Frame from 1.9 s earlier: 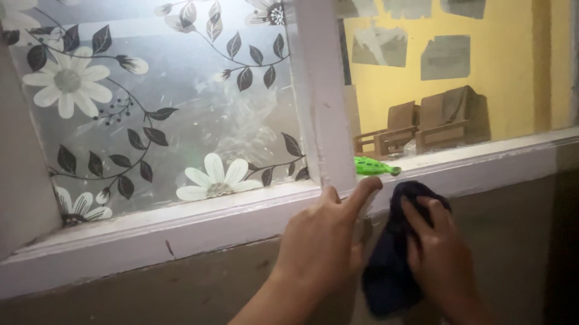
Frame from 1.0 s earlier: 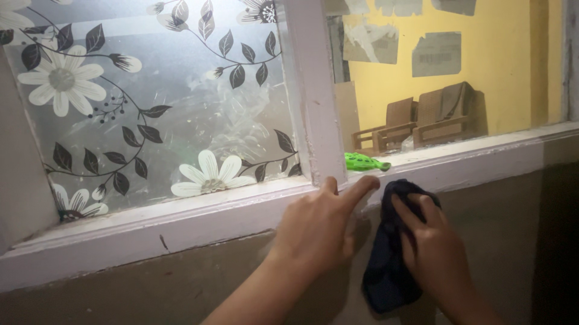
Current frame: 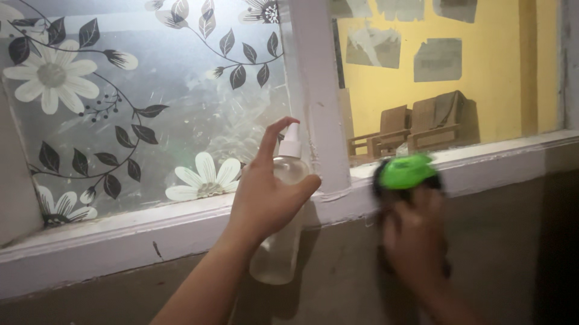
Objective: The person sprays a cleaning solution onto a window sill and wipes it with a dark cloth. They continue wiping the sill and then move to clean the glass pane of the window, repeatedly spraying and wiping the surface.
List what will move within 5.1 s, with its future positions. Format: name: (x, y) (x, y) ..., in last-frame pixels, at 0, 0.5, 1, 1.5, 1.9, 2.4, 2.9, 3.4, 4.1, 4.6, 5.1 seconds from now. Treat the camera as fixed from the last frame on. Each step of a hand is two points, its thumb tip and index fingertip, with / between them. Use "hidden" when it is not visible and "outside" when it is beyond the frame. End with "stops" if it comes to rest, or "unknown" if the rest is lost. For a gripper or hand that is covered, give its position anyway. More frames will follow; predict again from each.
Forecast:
clear spray bottle: (280, 209) (281, 210) (284, 211) (287, 213) (317, 217) (331, 180) (333, 195) (340, 207) stops
dark cloth: (407, 212) (436, 210) (440, 215) (416, 224) (383, 210) (446, 184) (486, 183) (498, 197) (454, 197) (445, 200) (438, 204)
left hand: (312, 182)/(292, 122) (316, 181)/(295, 121) (318, 189)/(307, 124) (321, 194)/(321, 128) (329, 228)/(330, 166) (348, 176)/(347, 120) (349, 200)/(336, 155) (359, 213)/(342, 162) (347, 226)/(345, 173) (348, 230)/(344, 174) (352, 227)/(342, 170)
right hand: (393, 217)/(391, 203) (418, 188)/(416, 166) (433, 181)/(433, 162) (411, 191)/(403, 169) (373, 218)/(365, 200) (432, 154)/(432, 145) (466, 159)/(461, 146) (480, 168)/(471, 154) (439, 167)/(430, 151) (420, 171)/(407, 156) (427, 172)/(407, 155)

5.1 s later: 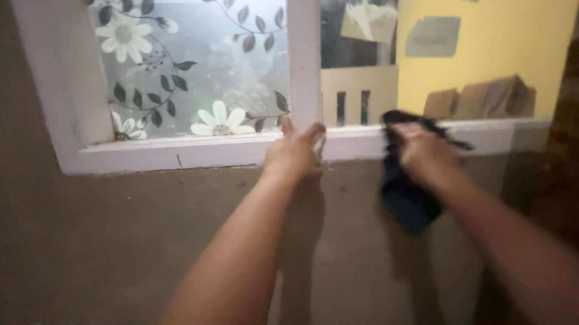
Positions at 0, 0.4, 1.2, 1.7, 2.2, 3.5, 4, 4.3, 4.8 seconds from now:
dark cloth: (409, 173) (392, 177) (386, 187) (368, 186) (405, 173) (376, 184) (421, 175) (390, 185) (372, 189)
right hand: (403, 143)/(392, 125) (389, 144)/(380, 127) (383, 153)/(367, 133) (363, 158)/(354, 136) (399, 152)/(391, 129) (374, 154)/(368, 133) (412, 153)/(405, 132) (384, 154)/(370, 132) (370, 160)/(359, 136)

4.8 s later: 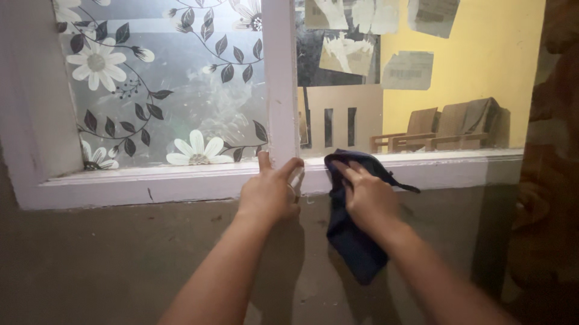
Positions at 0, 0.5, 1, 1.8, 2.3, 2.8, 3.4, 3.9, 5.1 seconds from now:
clear spray bottle: (291, 190) (292, 190) (293, 192) (292, 193) (292, 191) (294, 195) (296, 195) (294, 195) (314, 215)
dark cloth: (353, 215) (361, 208) (372, 209) (357, 218) (384, 211) (434, 191) (393, 212) (394, 197) (377, 181)
left hand: (291, 211)/(299, 164) (292, 211)/(298, 162) (291, 211)/(298, 161) (293, 210)/(297, 161) (293, 212)/(299, 164) (292, 213)/(298, 167) (295, 215)/(302, 166) (294, 214)/(299, 166) (327, 220)/(328, 179)
right hand: (349, 185)/(337, 162) (356, 179)/(345, 159) (364, 185)/(352, 166) (354, 184)/(340, 167) (382, 185)/(369, 167) (396, 171)/(414, 151) (380, 203)/(364, 189) (384, 184)/(401, 163) (377, 193)/(380, 165)

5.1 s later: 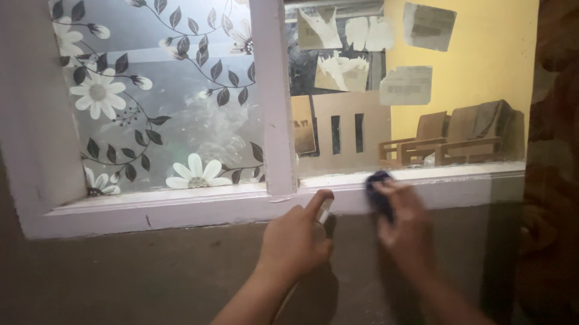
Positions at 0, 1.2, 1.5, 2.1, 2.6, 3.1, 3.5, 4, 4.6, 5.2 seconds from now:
clear spray bottle: (314, 237) (292, 244) (286, 219) (286, 212) (288, 209) (294, 213) stops
dark cloth: (380, 199) (363, 206) (329, 207) (355, 207) (372, 204) (375, 201) (346, 207) (351, 207) (346, 209) (336, 213)
left hand: (328, 242)/(328, 198) (312, 230)/(287, 189) (304, 214)/(283, 166) (302, 199)/(305, 154) (298, 201)/(301, 168) (298, 223)/(305, 179) (301, 227)/(306, 179) (298, 233)/(305, 184) (302, 231)/(301, 179) (302, 232)/(301, 181)
right hand: (380, 211)/(382, 182) (374, 229)/(367, 199) (335, 234)/(329, 208) (370, 233)/(354, 200) (384, 226)/(372, 197) (366, 204)/(360, 180) (336, 201)/(341, 184) (334, 202)/(341, 185) (335, 189)/(341, 175) (324, 195)/(327, 182)

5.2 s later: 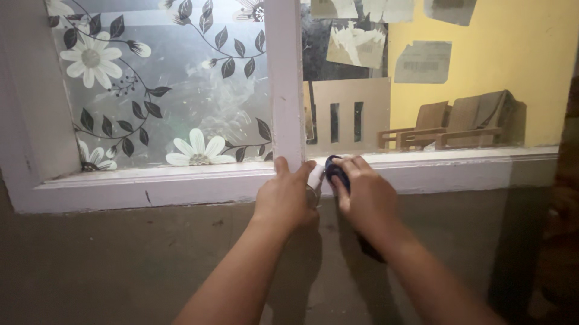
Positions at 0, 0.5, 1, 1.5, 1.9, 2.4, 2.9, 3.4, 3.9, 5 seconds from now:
dark cloth: (346, 197) (349, 200) (358, 202) (365, 201) (408, 201) (405, 203) (400, 206) (413, 207) (402, 209) (414, 210)
right hand: (334, 178)/(337, 164) (336, 176)/(339, 163) (347, 176)/(349, 161) (344, 166)/(349, 158) (384, 171)/(390, 156) (382, 174)/(382, 161) (383, 173)/(384, 167) (393, 179)/(391, 165) (385, 178)/(383, 165) (400, 175)/(402, 161)

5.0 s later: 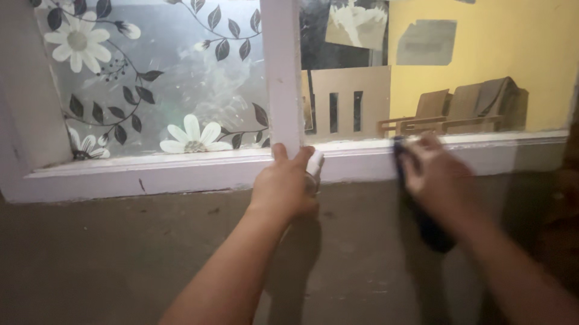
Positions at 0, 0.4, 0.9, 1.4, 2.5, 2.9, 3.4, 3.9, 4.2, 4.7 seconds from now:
dark cloth: (418, 197) (388, 196) (385, 198) (368, 199) (396, 205) (443, 200) (460, 194) (421, 198) (410, 201) (443, 194)
right hand: (404, 161)/(406, 147) (373, 165)/(377, 151) (377, 163)/(382, 154) (362, 167)/(363, 149) (398, 174)/(396, 156) (439, 162)/(439, 143) (434, 156)/(434, 140) (399, 162)/(396, 145) (399, 156)/(398, 140) (427, 152)/(432, 136)

